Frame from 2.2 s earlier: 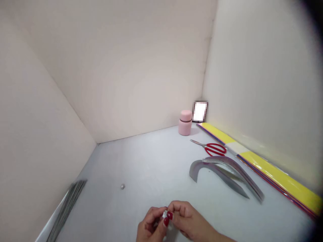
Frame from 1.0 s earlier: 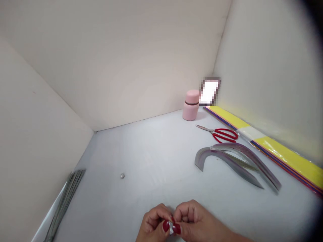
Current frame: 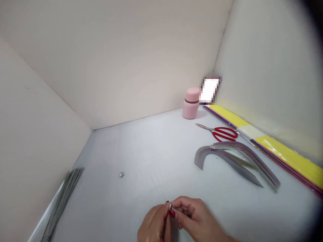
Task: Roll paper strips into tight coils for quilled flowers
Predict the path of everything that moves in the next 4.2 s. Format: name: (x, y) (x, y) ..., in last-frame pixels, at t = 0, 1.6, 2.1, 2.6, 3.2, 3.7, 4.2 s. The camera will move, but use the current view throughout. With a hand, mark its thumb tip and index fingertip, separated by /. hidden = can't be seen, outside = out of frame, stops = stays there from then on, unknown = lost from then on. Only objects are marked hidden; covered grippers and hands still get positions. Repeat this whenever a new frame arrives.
right hand: (169, 210)/(168, 217) (168, 207)/(173, 216) (172, 202)/(173, 214) (167, 207)/(173, 218) (168, 207)/(171, 219) (167, 210)/(169, 219) (169, 207)/(168, 216)

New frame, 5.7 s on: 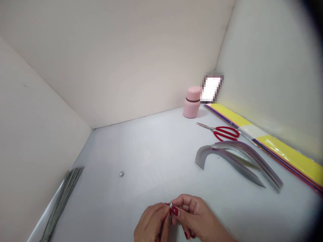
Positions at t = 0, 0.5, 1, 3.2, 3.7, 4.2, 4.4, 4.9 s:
left hand: (167, 213)/(173, 210) (171, 213)/(172, 204) (171, 215)/(174, 208) (171, 212)/(170, 204) (169, 205)/(175, 209) (169, 207)/(171, 214) (168, 207)/(170, 214) (171, 214)/(170, 202)
right hand: (171, 205)/(172, 211) (172, 203)/(173, 213) (171, 209)/(175, 217) (172, 204)/(172, 217) (169, 211)/(173, 219) (170, 210)/(173, 218) (171, 210)/(173, 217) (170, 210)/(175, 215)

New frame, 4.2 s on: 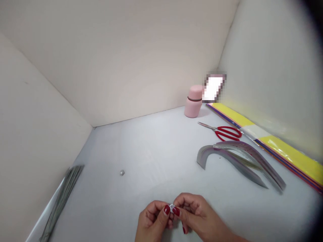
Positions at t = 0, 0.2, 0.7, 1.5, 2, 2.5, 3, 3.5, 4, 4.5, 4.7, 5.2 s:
small folded silver-white paper strip: (171, 208) (171, 208) (171, 208) (171, 210) (172, 208) (171, 206) (171, 206) (171, 205) (170, 204) (173, 202) (173, 203) (175, 209)
left hand: (171, 206)/(172, 214) (169, 207)/(171, 214) (173, 214)/(171, 201) (170, 205)/(172, 210) (172, 210)/(172, 206) (172, 208)/(172, 207) (172, 220)/(181, 215) (173, 223)/(183, 216) (172, 204)/(172, 202) (173, 202)/(173, 201) (175, 206)/(174, 202) (176, 209)/(176, 209)
right hand: (172, 210)/(174, 217) (173, 209)/(175, 217) (172, 209)/(176, 215) (173, 209)/(174, 213) (174, 211)/(170, 211) (173, 212)/(176, 215) (176, 208)/(179, 211) (177, 205)/(181, 205) (177, 203)/(179, 207) (173, 205)/(181, 208) (172, 208)/(181, 210) (175, 213)/(181, 205)

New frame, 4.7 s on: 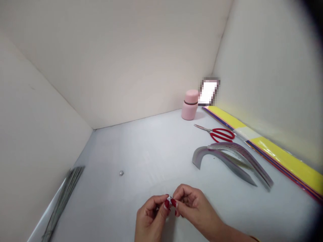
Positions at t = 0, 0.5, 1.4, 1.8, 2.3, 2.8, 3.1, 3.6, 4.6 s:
right hand: (168, 204)/(176, 206) (170, 207)/(176, 202) (169, 205)/(175, 210) (169, 203)/(174, 210) (169, 202)/(173, 210) (169, 200)/(173, 208) (169, 201)/(172, 213) (169, 200)/(170, 204) (170, 207)/(174, 206)

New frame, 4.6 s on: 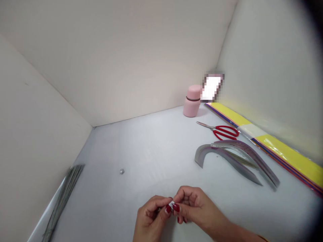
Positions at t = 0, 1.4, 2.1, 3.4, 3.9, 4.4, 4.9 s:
right hand: (172, 208)/(176, 207) (173, 203)/(178, 209) (176, 204)/(180, 214) (173, 200)/(179, 208) (174, 199)/(178, 207) (173, 204)/(179, 214) (174, 200)/(177, 206)

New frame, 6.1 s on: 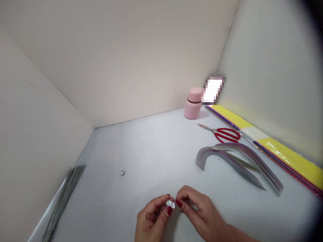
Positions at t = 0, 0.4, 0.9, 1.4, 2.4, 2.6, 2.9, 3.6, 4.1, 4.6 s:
left hand: (173, 207)/(169, 198) (172, 208)/(170, 199) (169, 210)/(171, 204) (170, 209)/(168, 199) (170, 208)/(174, 205) (171, 206)/(172, 203) (169, 204)/(172, 209) (167, 200)/(169, 204) (171, 204)/(173, 206) (171, 202)/(170, 199)
right hand: (179, 202)/(179, 211) (174, 203)/(177, 213) (173, 204)/(175, 214) (174, 203)/(176, 213) (173, 204)/(177, 214) (173, 203)/(176, 211) (174, 205)/(177, 214) (173, 204)/(173, 211) (171, 207)/(176, 211) (172, 204)/(170, 210)

